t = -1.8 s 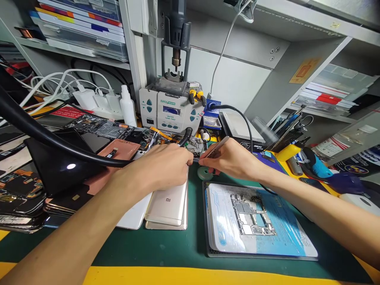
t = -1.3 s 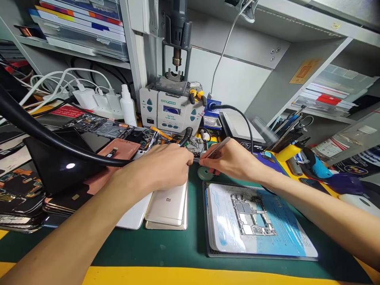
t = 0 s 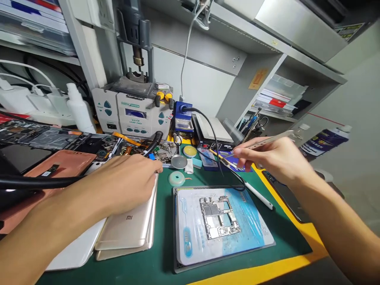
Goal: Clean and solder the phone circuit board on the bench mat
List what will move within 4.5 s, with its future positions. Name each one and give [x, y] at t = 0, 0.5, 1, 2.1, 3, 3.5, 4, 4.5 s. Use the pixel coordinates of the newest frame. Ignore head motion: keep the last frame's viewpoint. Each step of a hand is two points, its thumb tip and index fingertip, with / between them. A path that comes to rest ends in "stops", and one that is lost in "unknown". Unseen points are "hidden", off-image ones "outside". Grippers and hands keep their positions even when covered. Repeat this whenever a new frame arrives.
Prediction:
metal tweezers: [261, 143] [235, 155] [242, 150] [259, 180] [257, 182] [264, 181] [266, 185] [264, 186]
right hand: [228, 154]/[236, 158] [216, 168]/[220, 170] [219, 161]/[225, 163] [228, 197]/[229, 193] [230, 199]/[230, 188] [235, 198]/[236, 191] [232, 199]/[232, 194] [230, 199]/[231, 195]

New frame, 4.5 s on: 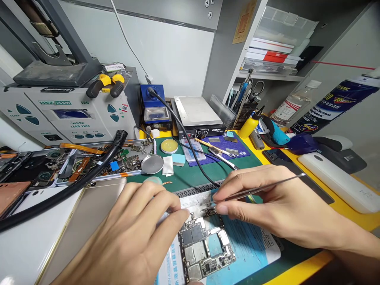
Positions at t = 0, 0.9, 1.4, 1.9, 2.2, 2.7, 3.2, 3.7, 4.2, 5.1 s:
metal tweezers: [258, 189] [255, 188] [255, 188] [266, 175] [265, 180] [260, 177] [251, 192] [248, 190] [254, 185] [274, 172]
left hand: [190, 256]/[187, 222] [193, 257]/[185, 224] [195, 255]/[185, 223] [192, 258]/[186, 223] [190, 256]/[188, 222] [193, 260]/[188, 225] [188, 243]/[192, 219] [207, 277]/[195, 217] [201, 274]/[192, 217] [152, 194]/[152, 182]
right hand: [209, 216]/[212, 208] [209, 215]/[212, 209] [210, 213]/[212, 208] [228, 203]/[231, 195] [228, 210]/[227, 200] [218, 206]/[222, 199] [210, 220]/[208, 208] [209, 222]/[208, 207] [211, 213]/[212, 201] [222, 187]/[224, 186]

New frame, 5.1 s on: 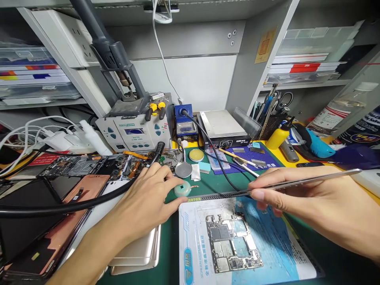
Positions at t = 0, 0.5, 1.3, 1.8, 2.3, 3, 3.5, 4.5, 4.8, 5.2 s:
metal tweezers: [297, 183] [300, 179] [323, 163] [311, 140] [292, 145] [314, 139] [322, 136] [327, 134] [332, 134] [361, 129]
left hand: [182, 194]/[182, 184] [172, 191]/[168, 185] [181, 235]/[182, 195] [184, 237]/[189, 207] [179, 221]/[186, 192] [205, 190]/[203, 178] [212, 197]/[210, 184] [222, 205]/[216, 192] [225, 213]/[215, 199] [208, 183]/[203, 174]
right hand: [245, 191]/[248, 194] [250, 189]/[251, 191] [270, 170]/[271, 178] [276, 142]/[277, 146] [253, 153]/[260, 159] [270, 141]/[269, 149] [277, 138]/[276, 147] [278, 139]/[275, 145] [282, 138]/[280, 144] [302, 129]/[297, 141]

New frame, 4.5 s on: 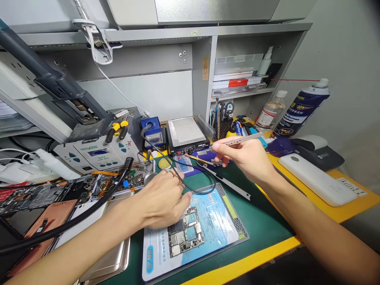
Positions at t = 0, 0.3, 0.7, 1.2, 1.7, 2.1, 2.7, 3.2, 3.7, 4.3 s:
metal tweezers: [236, 141] [238, 141] [247, 138] [242, 138] [244, 137] [245, 137] [249, 135] [249, 134] [252, 133] [252, 133]
left hand: [186, 203]/[182, 193] [189, 209]/[181, 200] [173, 187]/[170, 180] [180, 193]/[180, 182] [183, 201]/[183, 189] [184, 206]/[184, 194] [177, 201]/[179, 187] [177, 195]/[178, 185] [173, 198]/[177, 187] [173, 191]/[174, 181]
right hand: [206, 148]/[212, 150] [210, 147]/[214, 149] [214, 142]/[220, 147] [215, 142]/[220, 144] [216, 140]/[222, 144] [217, 139]/[223, 143] [221, 136]/[226, 141] stops

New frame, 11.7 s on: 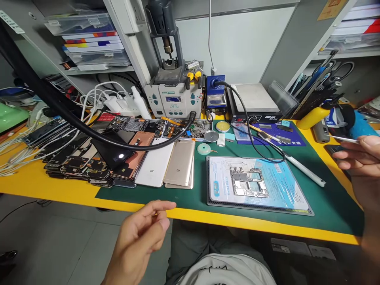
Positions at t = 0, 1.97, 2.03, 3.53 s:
metal tweezers: hidden [359, 158] [349, 163] [367, 159]
left hand: [165, 212]/[172, 206] [205, 212]/[212, 218] [210, 209]/[218, 210] unknown

